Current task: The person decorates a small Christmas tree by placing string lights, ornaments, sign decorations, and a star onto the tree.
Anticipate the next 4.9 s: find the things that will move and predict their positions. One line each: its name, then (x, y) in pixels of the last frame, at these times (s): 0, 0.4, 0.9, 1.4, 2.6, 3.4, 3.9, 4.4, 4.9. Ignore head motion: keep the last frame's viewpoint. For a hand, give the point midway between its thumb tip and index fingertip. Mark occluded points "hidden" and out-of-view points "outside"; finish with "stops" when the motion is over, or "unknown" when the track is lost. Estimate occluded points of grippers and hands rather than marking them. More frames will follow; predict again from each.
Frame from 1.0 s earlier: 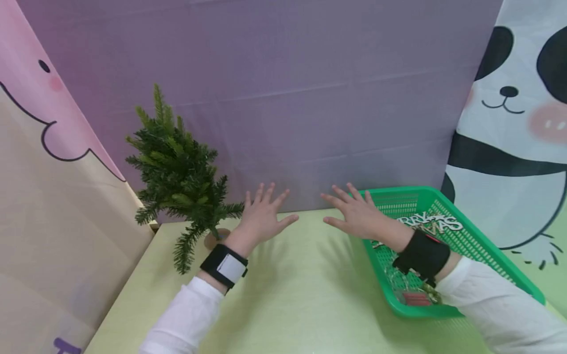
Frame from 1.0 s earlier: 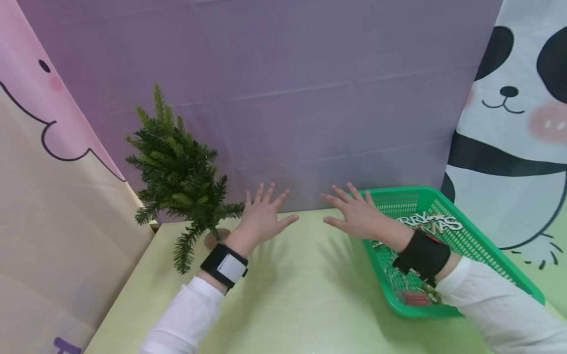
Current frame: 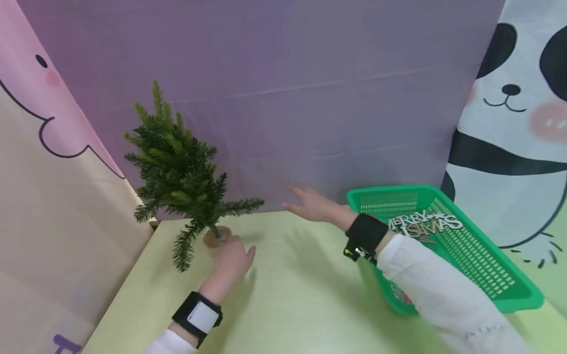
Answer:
small artificial Christmas tree: (179, 174) (179, 174) (178, 172) (185, 172) (243, 169) (286, 170) (302, 173) stops
left hand: (248, 244) (224, 237) (225, 235) (228, 236) (271, 245) (305, 256) (317, 260) (320, 259) (322, 255)
right hand: (285, 195) (268, 202) (235, 225) (228, 231) (274, 242) (321, 258) unknown

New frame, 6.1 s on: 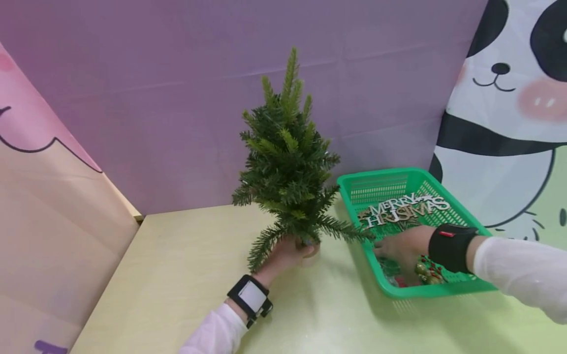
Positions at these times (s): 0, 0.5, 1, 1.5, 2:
string lights with red battery box: (399, 281) (394, 278) (388, 261) (392, 212) (421, 159)
gold ball ornament: (421, 267) (422, 263) (423, 258) (424, 253) (427, 211)
left hand: (310, 249) (312, 247) (312, 248) (312, 247) (321, 266)
right hand: (393, 270) (403, 278) (403, 262) (404, 226) (419, 172)

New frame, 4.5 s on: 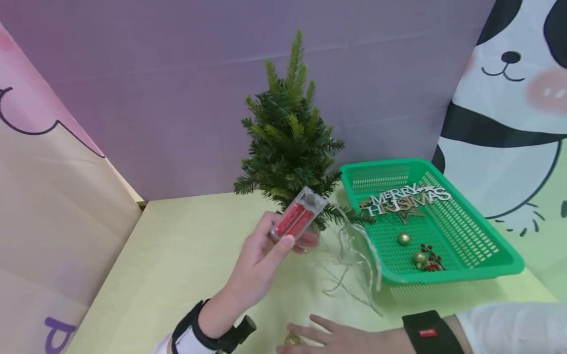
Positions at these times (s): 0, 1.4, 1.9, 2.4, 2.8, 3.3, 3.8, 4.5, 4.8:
string lights with red battery box: (298, 216) (302, 252) (308, 260) (320, 270) (332, 268) (323, 266) (309, 244) (268, 248) (292, 266)
gold ball ornament: (292, 341) (393, 219) (394, 230) (396, 242) stops
left hand: (298, 231) (297, 262) (303, 269) (311, 275) (322, 271) (311, 269) (297, 249) (261, 252) (286, 272)
right hand: outside (384, 233) (387, 247) (376, 227) (324, 220) (342, 225) (338, 273) (365, 226) (382, 196)

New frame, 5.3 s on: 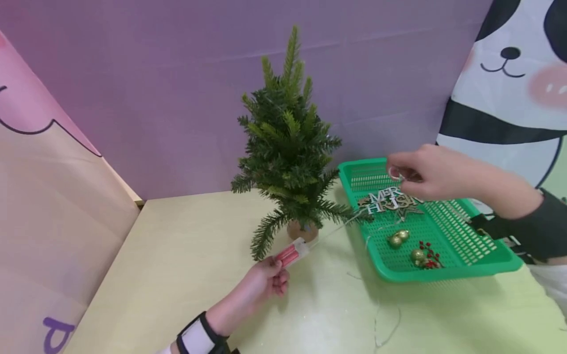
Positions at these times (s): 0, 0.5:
right hand: (400, 183) (398, 172)

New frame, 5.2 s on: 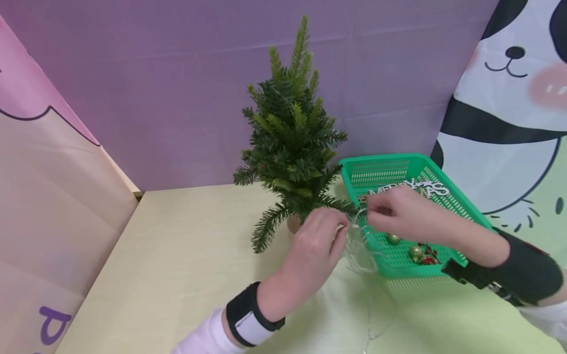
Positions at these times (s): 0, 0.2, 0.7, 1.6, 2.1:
string lights with red battery box: (359, 244) (353, 241) (342, 251) (309, 290) (309, 289)
left hand: (348, 225) (344, 221) (327, 220) (291, 239) (257, 251)
right hand: (371, 221) (354, 218) (351, 236) (435, 149) (493, 74)

